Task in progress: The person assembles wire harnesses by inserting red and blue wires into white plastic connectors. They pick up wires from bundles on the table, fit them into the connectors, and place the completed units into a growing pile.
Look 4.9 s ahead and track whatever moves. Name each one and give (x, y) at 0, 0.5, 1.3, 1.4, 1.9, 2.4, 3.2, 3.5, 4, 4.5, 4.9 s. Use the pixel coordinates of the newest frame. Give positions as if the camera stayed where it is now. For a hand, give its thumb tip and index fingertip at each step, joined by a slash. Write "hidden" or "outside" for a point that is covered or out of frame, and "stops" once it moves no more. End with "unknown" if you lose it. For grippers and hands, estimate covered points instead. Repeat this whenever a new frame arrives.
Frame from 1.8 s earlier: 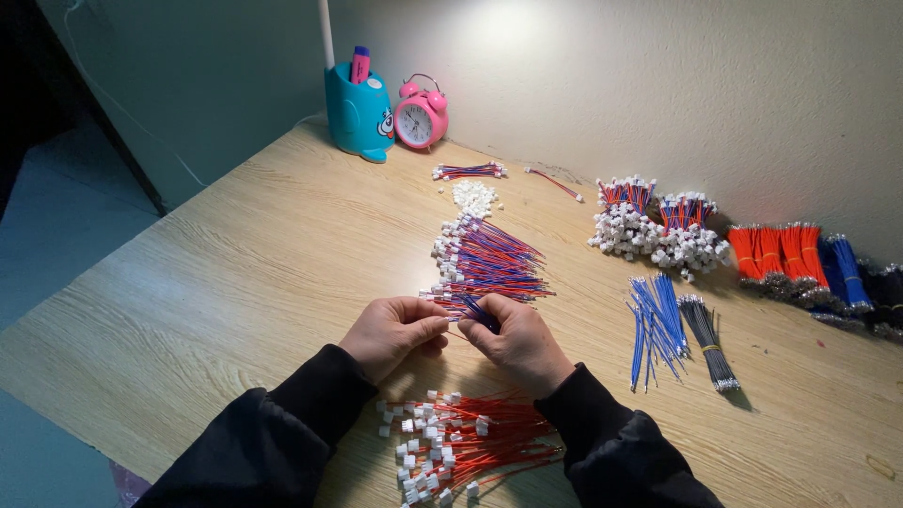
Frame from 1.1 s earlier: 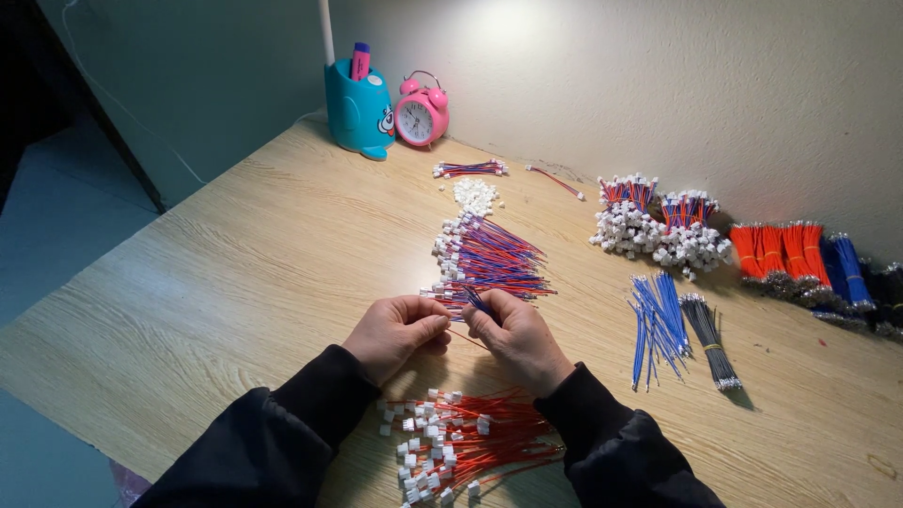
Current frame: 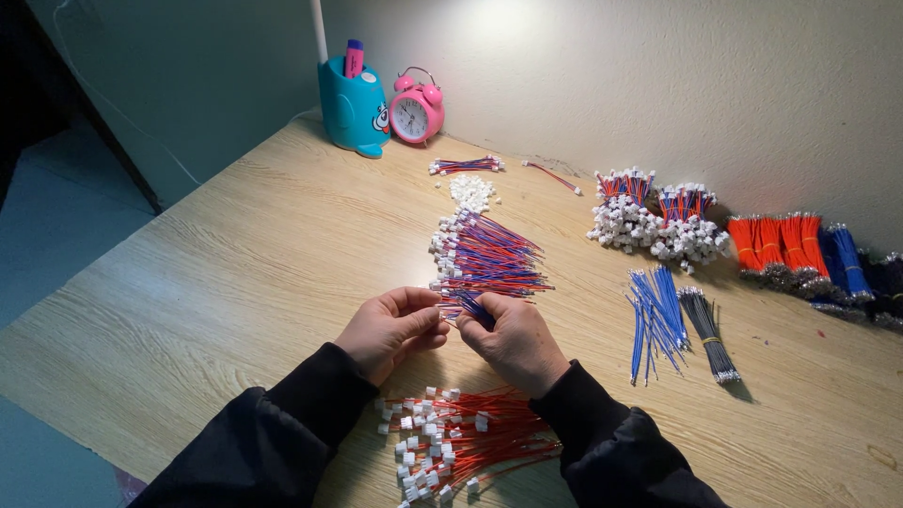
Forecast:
bunch of blue wires: (478, 312) (471, 315) (494, 290) (485, 303) (471, 318) (477, 314) (484, 316) (485, 314) (485, 312) (486, 311) (477, 313)
red wire with white connector: hidden hidden hidden (477, 398) (478, 352) (473, 351) (462, 323) stops
left hand: (437, 313)/(439, 302) (442, 313)/(442, 301) (461, 407)/(457, 390) (464, 404)/(460, 394) (450, 325)/(452, 312) (452, 324)/(452, 317) (446, 322)/(448, 302) (445, 321)/(446, 301) (445, 320)/(446, 302) (447, 320)/(447, 303) (452, 325)/(451, 308)
right hand: (465, 318)/(467, 320) (457, 322)/(462, 328) (489, 298)/(482, 303) (480, 308)/(477, 316) (467, 327)/(466, 335) (465, 317)/(468, 329) stops

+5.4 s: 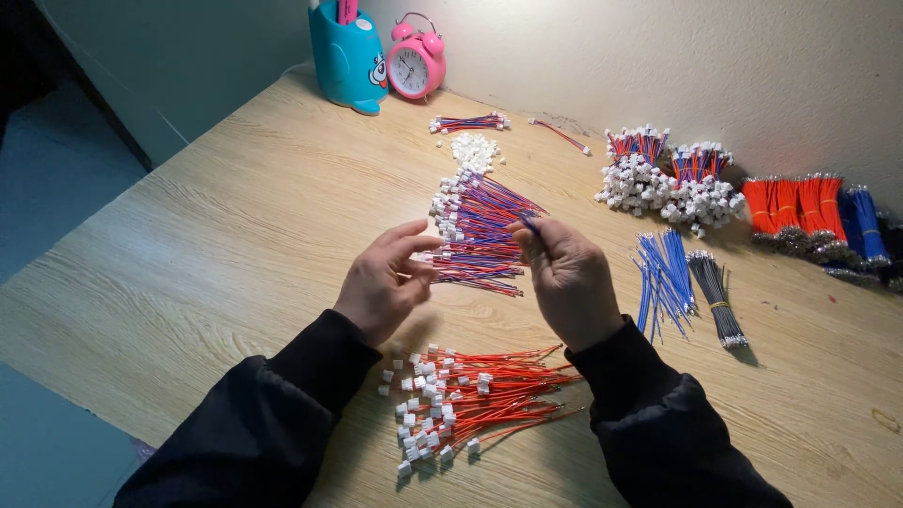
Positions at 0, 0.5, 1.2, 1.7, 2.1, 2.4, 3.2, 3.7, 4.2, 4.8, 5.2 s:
bunch of blue wires: (532, 227) (474, 283) (471, 280) (477, 265) (481, 277) (481, 278) (479, 278) (468, 280) (488, 248) (454, 288) (479, 259)
red wire with white connector: hidden (468, 351) (457, 289) (463, 297) (458, 289) (458, 288) (457, 287) (453, 289) (463, 281) hidden hidden
red wire with white connector: hidden hidden hidden hidden hidden hidden hidden hidden hidden (435, 345) (466, 309)
left hand: (432, 277)/(440, 244) (444, 352)/(443, 342) (448, 287)/(450, 277) (448, 287)/(450, 286) (440, 277)/(449, 274) (440, 275)/(450, 274) (441, 273)/(452, 273) (447, 279)/(453, 279) (431, 299)/(436, 274) (406, 344)/(401, 333) (421, 292)/(436, 283)
right hand: (520, 230)/(508, 233) (471, 289)/(471, 298) (463, 292)/(463, 296) (471, 273)/(470, 286) (469, 286)/(466, 286) (468, 289)/(465, 289) (467, 286)/(466, 285) (461, 288)/(459, 290) (483, 255)/(469, 254) (458, 299)/(460, 305) (478, 267)/(476, 276)

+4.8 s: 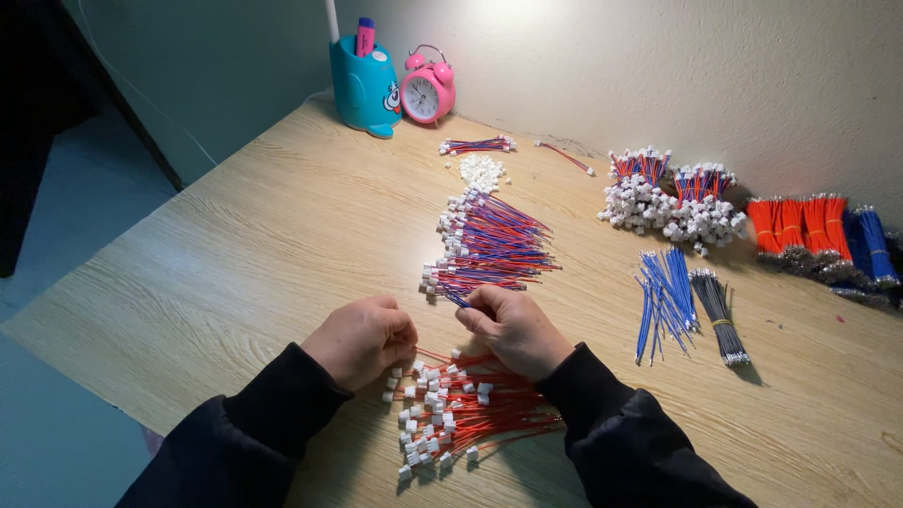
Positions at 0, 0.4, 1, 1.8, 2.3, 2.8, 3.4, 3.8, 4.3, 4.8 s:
bunch of blue wires: (460, 301) (483, 273) (493, 257) (491, 261) (497, 260) (508, 260) (504, 266) stops
red wire with white connector: (440, 356) (470, 320) (485, 274) (486, 284) (487, 286) (486, 276) stops
left hand: (413, 354)/(408, 343) (428, 303)/(442, 295) (467, 266)/(473, 265) (472, 269)/(481, 280) (473, 269)/(478, 268) (466, 271)/(474, 261) stops
right hand: (463, 311)/(465, 317) (482, 281)/(480, 289) (488, 260)/(498, 272) (484, 269)/(490, 281) (486, 269)/(485, 268) (494, 263)/(491, 266) (492, 270)/(492, 275) stops

